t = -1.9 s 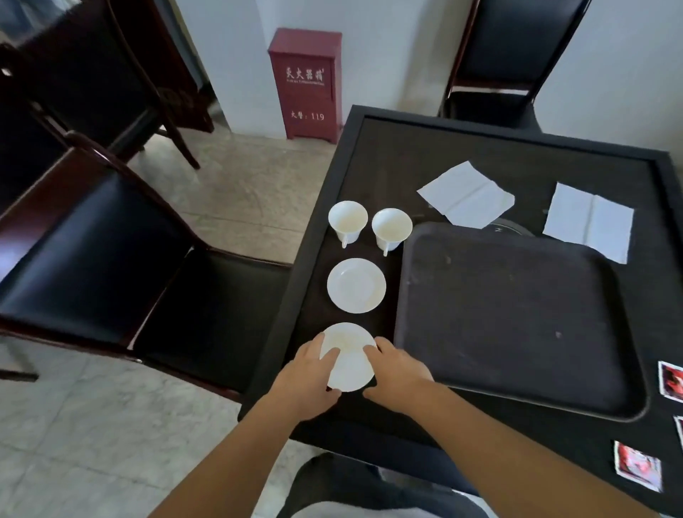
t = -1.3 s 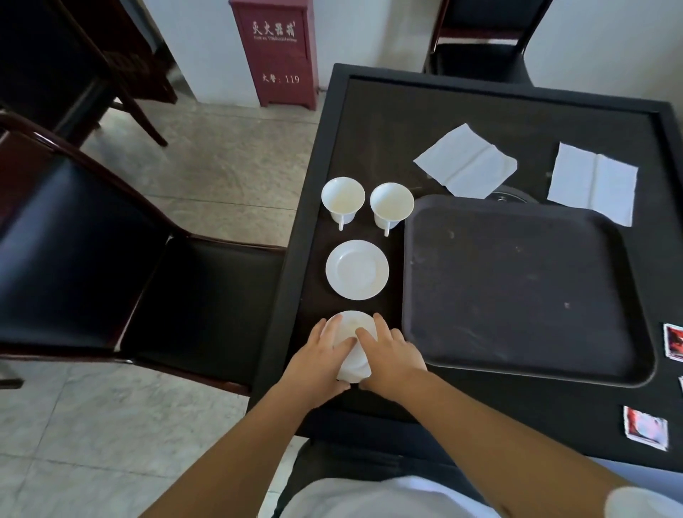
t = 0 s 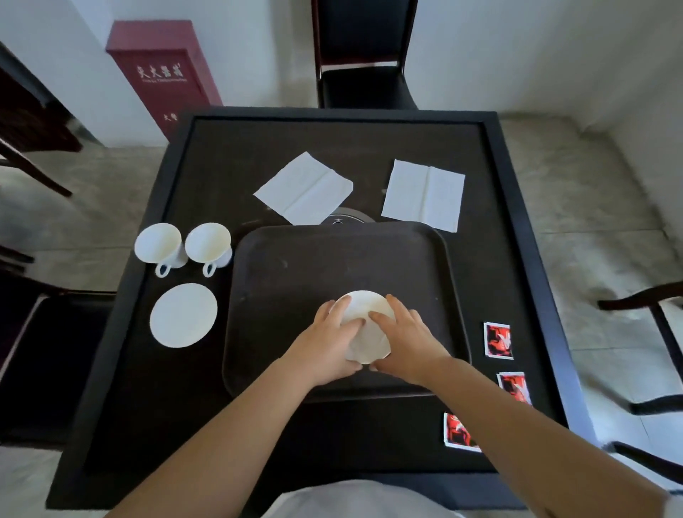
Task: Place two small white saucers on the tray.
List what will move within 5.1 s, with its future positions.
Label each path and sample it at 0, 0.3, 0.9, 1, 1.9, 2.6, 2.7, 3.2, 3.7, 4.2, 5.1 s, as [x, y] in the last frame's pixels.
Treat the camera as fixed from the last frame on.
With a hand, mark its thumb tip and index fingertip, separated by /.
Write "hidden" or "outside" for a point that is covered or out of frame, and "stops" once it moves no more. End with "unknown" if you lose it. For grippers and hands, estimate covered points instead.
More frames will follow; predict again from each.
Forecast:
small white saucer: [363, 327] [388, 296] [396, 268] stops
small white saucer: [184, 315] [184, 315] [184, 315] [184, 315] [184, 315] [184, 315] [184, 315] [184, 315] [184, 315] [186, 313] [231, 336]
left hand: [361, 361]/[363, 319] [383, 326]/[384, 290] [395, 294]/[390, 267] [395, 293]/[391, 266] [376, 349]/[360, 308] [292, 416]/[274, 373] [268, 416]/[252, 375] [178, 384]/[171, 344] [165, 347]/[169, 308] [177, 345]/[187, 304] [224, 372]/[230, 331]
right hand: [367, 361]/[367, 310] [392, 326]/[393, 285] [403, 292]/[406, 267] [402, 292]/[406, 266] [394, 357]/[400, 316] [335, 413]/[334, 363] [312, 413]/[312, 362] [205, 393]/[211, 341] [181, 342]/[195, 301] [185, 345]/[199, 294] [232, 372]/[244, 318]

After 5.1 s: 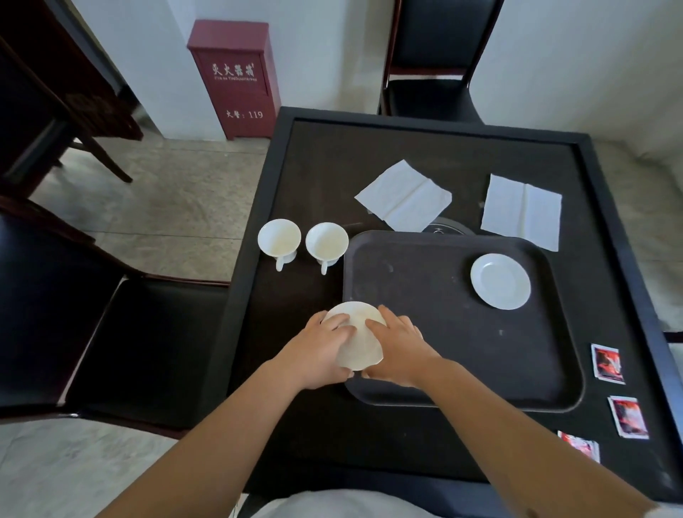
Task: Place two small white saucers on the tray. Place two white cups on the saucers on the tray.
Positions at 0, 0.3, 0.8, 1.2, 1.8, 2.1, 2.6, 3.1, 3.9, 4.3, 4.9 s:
small white saucer: [355, 335] [398, 324] [417, 291] [411, 278] stops
left hand: [353, 370]/[353, 330] [397, 357]/[394, 320] [417, 320]/[414, 288] [410, 303]/[407, 275] [401, 305]/[403, 275] [398, 322]/[392, 285] [399, 375]/[387, 335] [393, 398]/[376, 352] [263, 298]/[261, 268] [266, 257]/[266, 223] [278, 261]/[281, 224]
right hand: [359, 370]/[363, 318] [404, 357]/[406, 312] [423, 319]/[425, 285] [415, 303]/[419, 277] [417, 305]/[419, 271] [428, 328]/[430, 286] [434, 387]/[433, 341] [409, 402]/[404, 360] [277, 309]/[289, 281] [279, 258]/[287, 228] [274, 259]/[286, 227]

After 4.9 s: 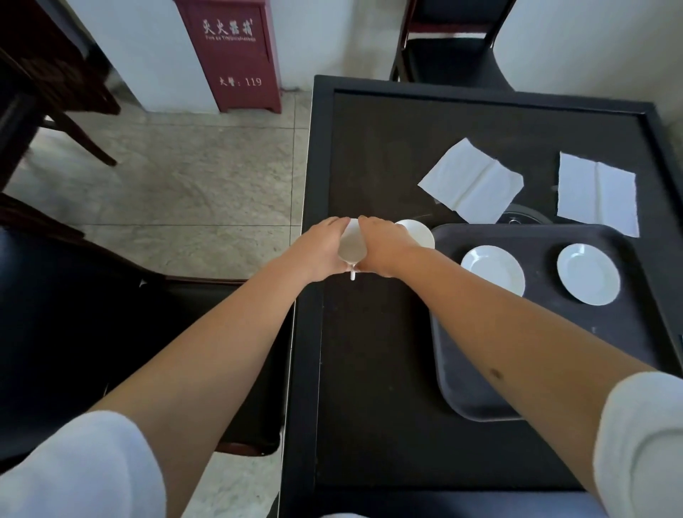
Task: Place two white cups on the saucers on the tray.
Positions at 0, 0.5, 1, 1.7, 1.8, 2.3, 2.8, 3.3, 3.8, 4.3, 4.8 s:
white cup with handle: [352, 244] [369, 325] [431, 440] [581, 486] [600, 480] [651, 437] [672, 344] [634, 276] [624, 270] stops
left hand: [356, 269]/[353, 225] [372, 358]/[363, 293] [434, 480]/[414, 391] outside/[575, 429] outside/[597, 424] [648, 471]/[650, 384] [670, 371]/[653, 302] [639, 301]/[613, 248] [627, 297]/[610, 245] [623, 325]/[604, 274] [609, 395]/[576, 338]
right hand: [350, 266]/[358, 228] [364, 361]/[371, 316] [432, 494]/[430, 407] outside/[591, 436] outside/[614, 434] [650, 478]/[674, 399] [681, 375]/[678, 318] [645, 295]/[639, 253] [630, 287]/[627, 247] [649, 329]/[662, 277] [606, 406]/[591, 338]

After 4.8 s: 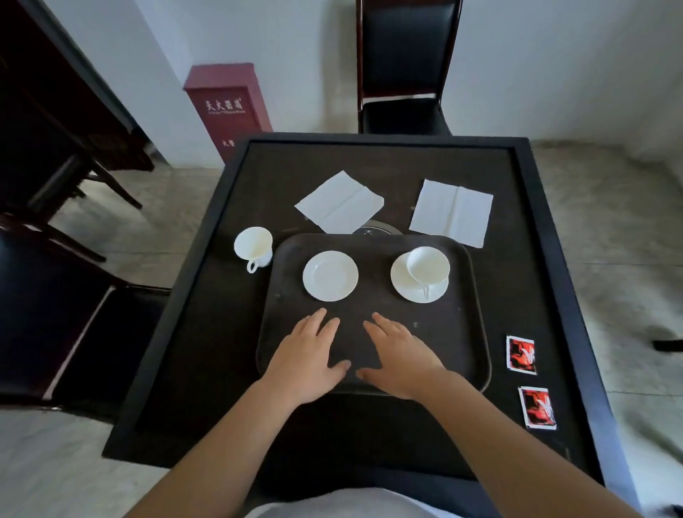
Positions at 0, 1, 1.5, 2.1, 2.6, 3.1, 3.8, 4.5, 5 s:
white cup with handle: [254, 246] [254, 246] [253, 245] [260, 246] [258, 262] [295, 287] [328, 270] stops
left hand: [349, 357]/[336, 311] [222, 309]/[223, 277] [238, 256]/[237, 227] [251, 256]/[250, 221] [252, 279]/[248, 234] [288, 305]/[285, 254] [327, 287]/[321, 245] [325, 284]/[321, 243] [309, 291]/[303, 250]
right hand: [355, 370]/[362, 316] [234, 317]/[247, 279] [248, 258]/[258, 235] [253, 253]/[261, 233] [244, 274]/[251, 245] [284, 305]/[306, 256] [323, 283]/[329, 254] [328, 281]/[342, 243] [323, 298]/[346, 254]

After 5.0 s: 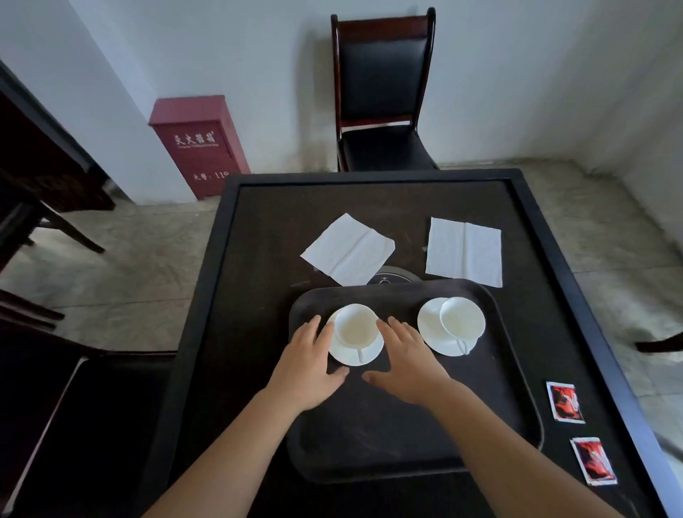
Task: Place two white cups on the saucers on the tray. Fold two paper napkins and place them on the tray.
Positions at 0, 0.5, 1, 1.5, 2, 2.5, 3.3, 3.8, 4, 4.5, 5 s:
white paper napkin: [348, 250] [348, 250] [348, 250] [348, 250] [348, 250] [342, 250] [344, 255] [345, 254] [346, 252] [349, 265] [353, 266]
left hand: [346, 365]/[332, 317] [346, 412]/[325, 354] [332, 410]/[314, 353] [320, 331]/[306, 294] [344, 268]/[330, 255] [330, 264]/[326, 239] [316, 245]/[315, 236] [329, 245]/[321, 229] [322, 238]/[321, 239] [317, 275]/[320, 271] [328, 259]/[325, 240]
right hand: [363, 373]/[379, 316] [360, 431]/[379, 357] [347, 428]/[366, 358] [340, 340]/[356, 293] [354, 268]/[358, 241] [355, 249]/[356, 233] [364, 235]/[366, 233] [365, 236]/[362, 237] [368, 238]/[365, 237] [381, 258]/[373, 255] [369, 260]/[370, 258]

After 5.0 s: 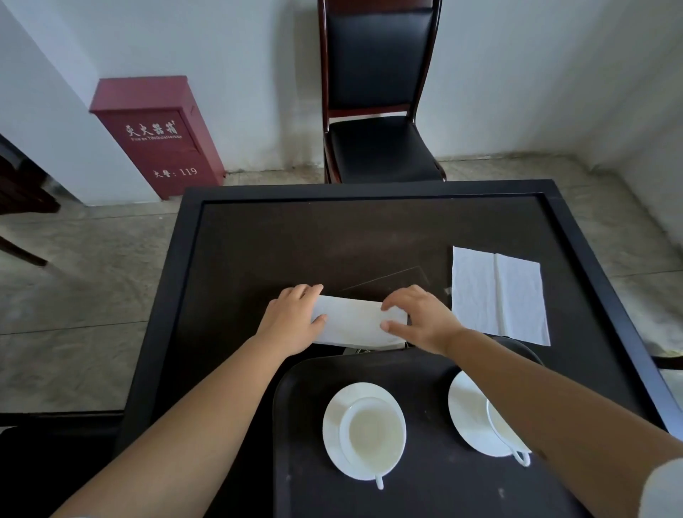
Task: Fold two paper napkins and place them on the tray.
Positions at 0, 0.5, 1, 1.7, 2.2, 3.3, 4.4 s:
white paper napkin: [359, 323] [355, 328] [353, 324] outside outside outside outside
left hand: [324, 313]/[319, 284] [327, 317]/[321, 308] [314, 325]/[312, 319] outside outside outside outside
right hand: [382, 321]/[382, 313] [383, 313]/[383, 313] [394, 319]/[396, 324] outside outside outside outside

